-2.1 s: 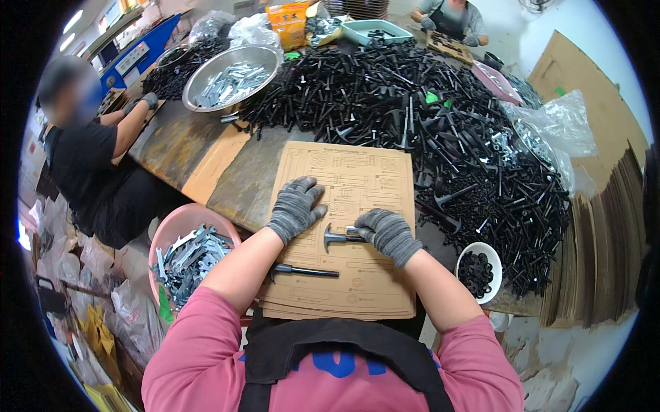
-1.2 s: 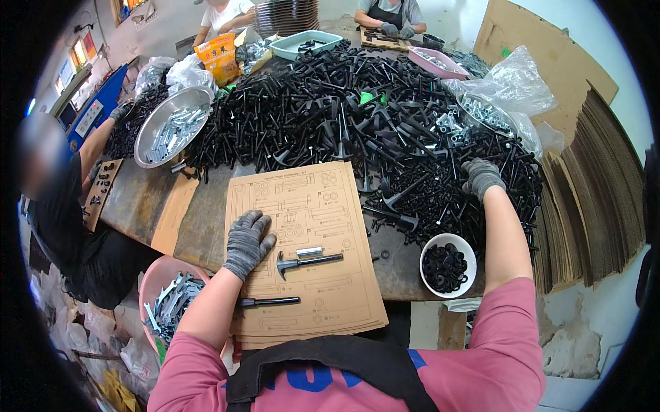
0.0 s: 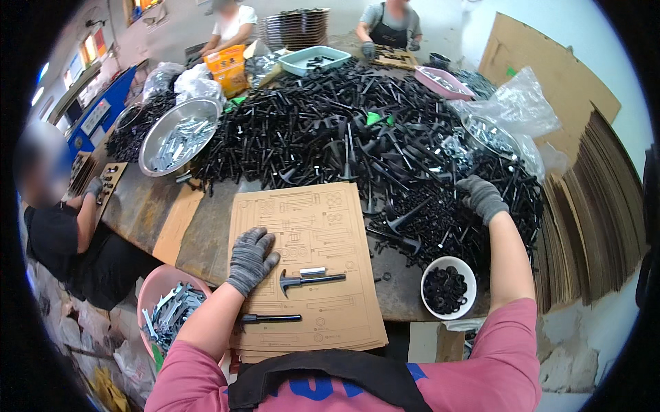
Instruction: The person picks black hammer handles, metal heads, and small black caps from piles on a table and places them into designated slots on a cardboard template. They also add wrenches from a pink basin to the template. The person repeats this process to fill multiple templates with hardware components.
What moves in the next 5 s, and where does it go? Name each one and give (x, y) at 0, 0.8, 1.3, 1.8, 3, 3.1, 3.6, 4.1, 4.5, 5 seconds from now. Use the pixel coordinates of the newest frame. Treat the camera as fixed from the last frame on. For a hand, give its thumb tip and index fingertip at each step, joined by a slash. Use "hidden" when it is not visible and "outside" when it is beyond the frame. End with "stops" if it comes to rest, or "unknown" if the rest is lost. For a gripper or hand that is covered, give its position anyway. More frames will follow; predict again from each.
thick black bolt: hidden hidden (308, 219) (330, 226) (336, 231) stops
thick black bolt: hidden (370, 225) (344, 216) (341, 229) (337, 235) stops
long black bolt: hidden hidden hidden hidden hidden hidden (323, 315) (277, 338) stops
left hand: (276, 256)/(270, 237) (294, 250)/(289, 225) (309, 228)/(306, 224) (329, 240)/(325, 221) (329, 254)/(331, 245) (329, 254)/(330, 246) (290, 241)/(288, 228) (288, 246)/(288, 233) (282, 245)/(282, 232) (390, 260)/(397, 248)
right hand: (465, 199)/(458, 183) (385, 207)/(385, 203) (331, 226)/(337, 220) (356, 229)/(356, 219) (386, 243)/(387, 239) (385, 247)/(387, 242) (324, 311)/(325, 304) (294, 341)/(292, 332) (324, 321)/(323, 307) (438, 232)/(444, 216)

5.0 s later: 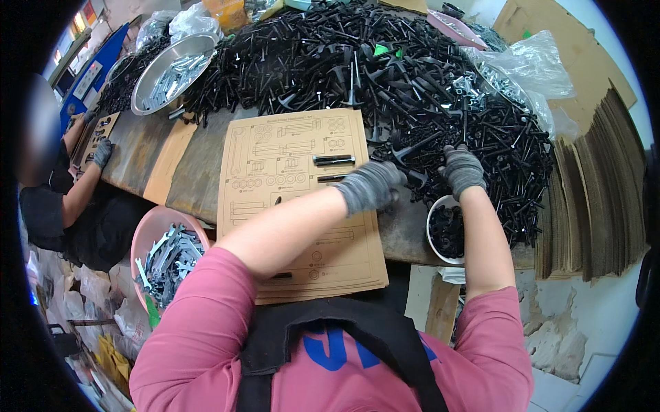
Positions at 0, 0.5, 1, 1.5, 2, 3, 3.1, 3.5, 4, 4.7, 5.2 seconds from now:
left hand: (392, 193)/(400, 181) (407, 195)/(409, 190) (403, 195)/(406, 193) (334, 159)/(336, 155) (281, 165)/(286, 160) (286, 181)/(285, 157) (291, 178)/(288, 156) (295, 171)/(292, 161) (293, 170)/(290, 157) (413, 205)/(412, 194) (412, 191)/(411, 189)
right hand: (443, 170)/(449, 154) (444, 170)/(439, 160) (436, 169)/(435, 161) (400, 153)/(400, 146) (302, 157)/(301, 152) (315, 160)/(308, 155) (312, 158)/(305, 153) (311, 156)/(309, 152) (347, 136)/(345, 129) (443, 174)/(440, 161) (442, 175)/(440, 165)

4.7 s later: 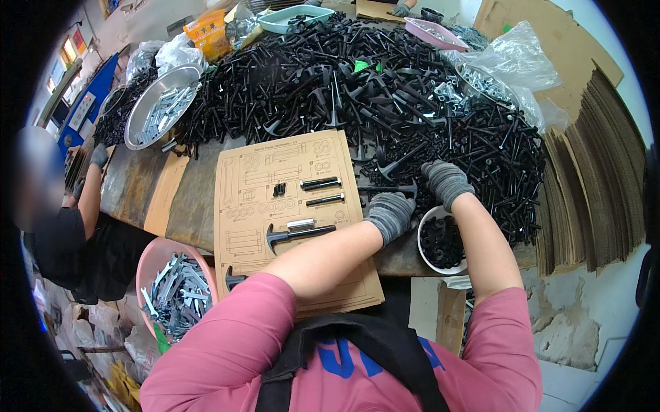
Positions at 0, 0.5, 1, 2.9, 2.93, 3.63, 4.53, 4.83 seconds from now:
bunch of small black screws: hidden hidden hidden (239, 195) (240, 195) (253, 195) stops
left hand: (405, 219)/(403, 208) (403, 205)/(402, 203) (411, 209)/(409, 210) (243, 194)/(243, 190) (244, 194)/(243, 189) (256, 203)/(254, 191) (240, 149)/(234, 135) (262, 121)/(248, 118)
right hand: (433, 184)/(429, 171) (432, 185)/(429, 176) (435, 166)/(434, 157) (279, 186)/(276, 181) (269, 189)/(267, 184) (270, 189)/(270, 184) (296, 121)/(295, 106) (282, 107)/(268, 98)

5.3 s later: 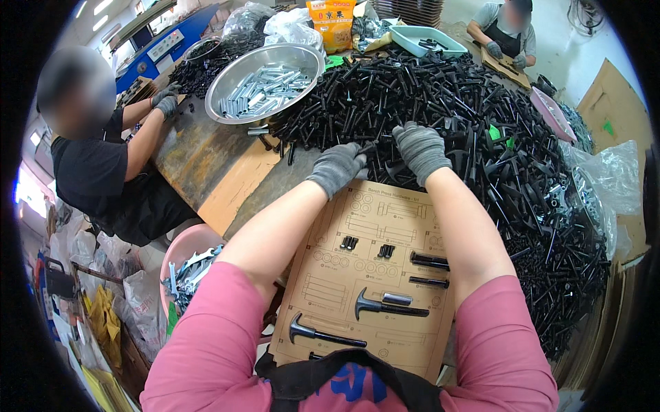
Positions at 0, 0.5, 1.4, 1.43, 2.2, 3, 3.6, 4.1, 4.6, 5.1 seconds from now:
pair of black hex bolts: (365, 150) (355, 217) (364, 222) stops
flat silver wrench: hidden hidden hidden hidden hidden hidden (224, 249) (288, 288) (328, 250) (327, 207)
left hand: (363, 158)/(355, 155) (348, 216)/(355, 207) (352, 225)/(364, 211) (355, 227)/(366, 212) (222, 224)/(221, 210) (250, 276)/(250, 273) (232, 251)/(231, 240) (308, 271)/(324, 266) (343, 243)/(345, 234) (338, 207)/(322, 196)
right hand: (405, 140)/(402, 135) (419, 225)/(415, 214) (401, 234)/(402, 217) (400, 234)/(400, 218) (435, 244)/(433, 226) (414, 271)/(411, 253) (342, 292)/(339, 271) (364, 297)/(356, 285) (481, 306)/(481, 292) (501, 338)/(509, 319)

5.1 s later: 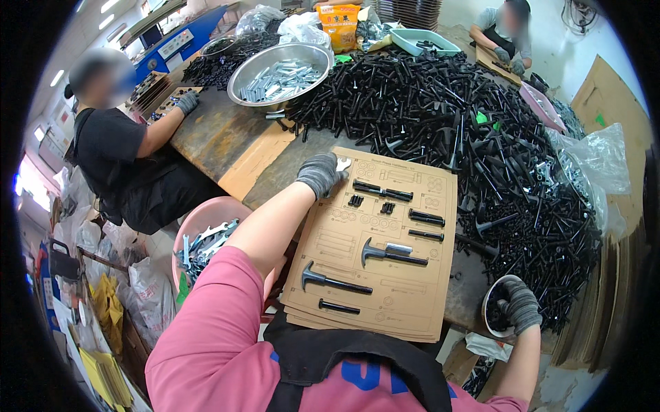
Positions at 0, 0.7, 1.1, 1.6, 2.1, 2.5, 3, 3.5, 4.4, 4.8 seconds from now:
bunch of black washers: hidden hidden (402, 191) (375, 169) (365, 160) stops
left hand: (345, 177)/(331, 169) (341, 177)/(332, 172) (398, 196)/(399, 182) (375, 177)/(375, 170) (363, 164)/(361, 159) (361, 178)/(359, 168) (367, 165)/(359, 159) (366, 171)/(365, 165) (357, 171)/(360, 166) (358, 171)/(358, 168)
right hand: (499, 303)/(505, 284) (508, 281)/(510, 273) (414, 194)/(410, 196) (384, 175)/(381, 171) (371, 174)/(373, 169) (428, 187)/(428, 177) (502, 308)/(508, 296) (508, 300)/(510, 292) (407, 187)/(408, 183) (373, 178)/(373, 168)

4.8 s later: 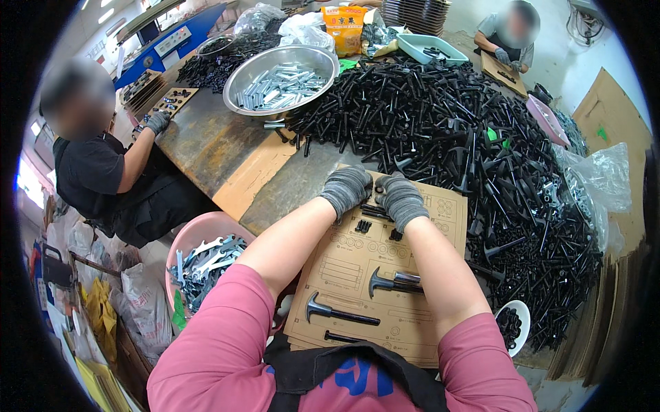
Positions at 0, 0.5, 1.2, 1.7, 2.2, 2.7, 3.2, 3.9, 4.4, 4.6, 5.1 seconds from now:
printed cardboard template: (384, 264) (384, 264) (384, 264) (375, 263) (280, 239) (256, 213) (238, 182) (227, 181) stops
bunch of black washers: (375, 188) (375, 189) (250, 137) stops
left hand: (365, 190)/(365, 186) (369, 190)/(367, 187) (299, 264)/(295, 249) (274, 308)/(277, 306) (198, 276)/(209, 261) (208, 260)/(221, 248) (183, 214)/(185, 214) (276, 151)/(261, 135) (309, 143)/(293, 136) (301, 145)/(292, 138) (301, 140)/(292, 138)
right hand: (380, 197)/(380, 186) (378, 192)/(380, 187) (449, 300)/(451, 285) (442, 306)/(438, 291) (338, 295)/(330, 275) (312, 277)/(305, 255) (403, 268)/(400, 251) (395, 255)/(394, 247) stops

